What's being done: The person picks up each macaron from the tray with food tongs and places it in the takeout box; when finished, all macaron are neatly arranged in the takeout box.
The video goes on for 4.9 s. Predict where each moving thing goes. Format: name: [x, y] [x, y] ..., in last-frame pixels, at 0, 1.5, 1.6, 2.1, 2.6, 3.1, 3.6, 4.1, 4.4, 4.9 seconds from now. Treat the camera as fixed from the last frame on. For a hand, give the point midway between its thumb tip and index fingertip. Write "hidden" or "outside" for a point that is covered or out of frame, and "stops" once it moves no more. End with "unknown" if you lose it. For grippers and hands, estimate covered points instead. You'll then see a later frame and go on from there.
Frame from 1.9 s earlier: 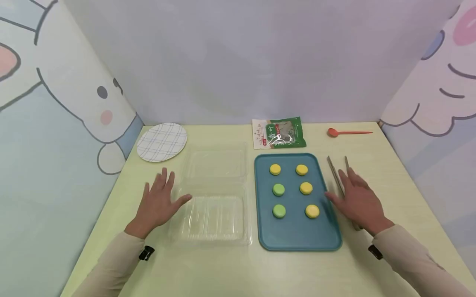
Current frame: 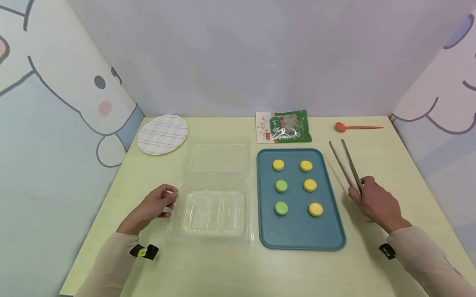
metal food tongs: [353, 177] [332, 179] [332, 179] [331, 180] [325, 179] [308, 178] [287, 182] [267, 186] [260, 186] [251, 183]
yellow macaron: [306, 166] [306, 166] [306, 166] [306, 166] [299, 165] [281, 166] [258, 172] [237, 181] [232, 184] [229, 186]
right hand: [362, 190] [350, 196] [350, 196] [349, 197] [345, 197] [328, 195] [312, 199] [289, 199] [282, 198] [266, 190]

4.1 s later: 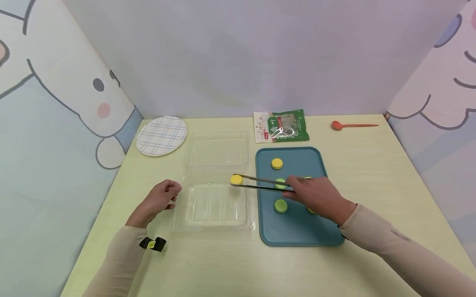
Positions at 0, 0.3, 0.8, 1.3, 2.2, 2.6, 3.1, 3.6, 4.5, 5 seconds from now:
metal food tongs: [266, 184] [260, 184] [251, 182] [252, 183] [260, 186] [276, 182] [286, 182] [300, 174] [307, 173] [307, 173]
right hand: [289, 197] [281, 195] [265, 188] [265, 189] [284, 195] [298, 194] [312, 196] [323, 188] stops

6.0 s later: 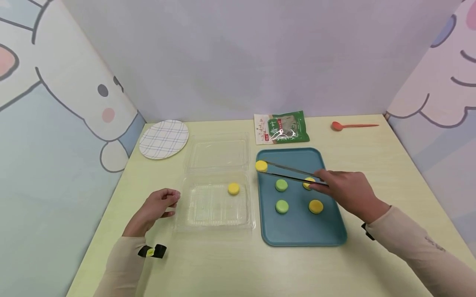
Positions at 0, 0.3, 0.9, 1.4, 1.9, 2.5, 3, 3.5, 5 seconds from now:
metal food tongs: [295, 174] [286, 180] [268, 192] [258, 200] [251, 204] [253, 205] [269, 192] [290, 186] [303, 187]
yellow macaron: [261, 166] [252, 174] [236, 195] [231, 206] [230, 212] stops
right hand: [318, 187] [309, 193] [292, 201] [278, 205] [269, 207] [272, 206] [290, 199] [313, 199] [325, 200]

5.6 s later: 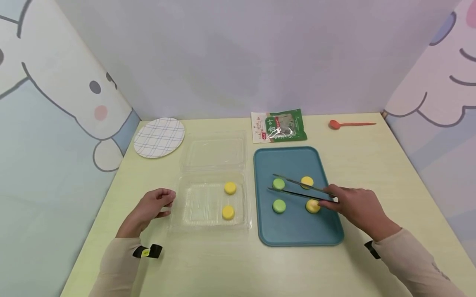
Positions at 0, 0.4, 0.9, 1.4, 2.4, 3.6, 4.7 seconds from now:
metal food tongs: [304, 189] [305, 190] [305, 190] [304, 189] [289, 190] [253, 186] [234, 187]
green macaron: [279, 184] [279, 184] [279, 184] [277, 183] [260, 183] [225, 184] [212, 188]
right hand: [327, 203] [329, 206] [328, 205] [327, 204] [312, 204] [270, 196] [248, 194]

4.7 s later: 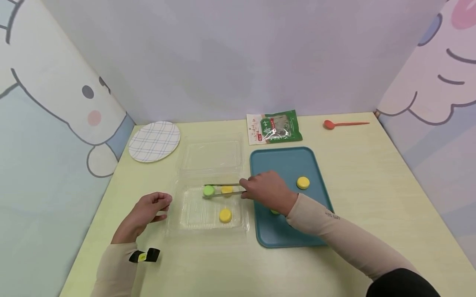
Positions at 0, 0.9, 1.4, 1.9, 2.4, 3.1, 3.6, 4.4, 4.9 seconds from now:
metal food tongs: [231, 189] [234, 186] [245, 182] [267, 181] [282, 183] [298, 184] [310, 187] [323, 192] [329, 196]
right hand: [245, 196] [251, 192] [262, 191] [286, 192] [301, 195] [318, 200] [330, 204] [345, 210] [350, 215]

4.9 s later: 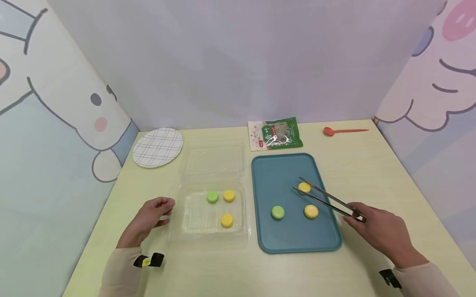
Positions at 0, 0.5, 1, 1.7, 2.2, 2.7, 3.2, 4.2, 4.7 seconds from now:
metal food tongs: [329, 200] [333, 203] [333, 202] [325, 196] [311, 191] [296, 188] [283, 188] [258, 201] [245, 206]
yellow macaron: [304, 188] [304, 188] [304, 187] [295, 182] [280, 177] [265, 176] [252, 178] [226, 198] [216, 205]
right hand: [351, 219] [355, 222] [355, 222] [346, 214] [330, 206] [314, 202] [302, 200] [275, 209] [263, 212]

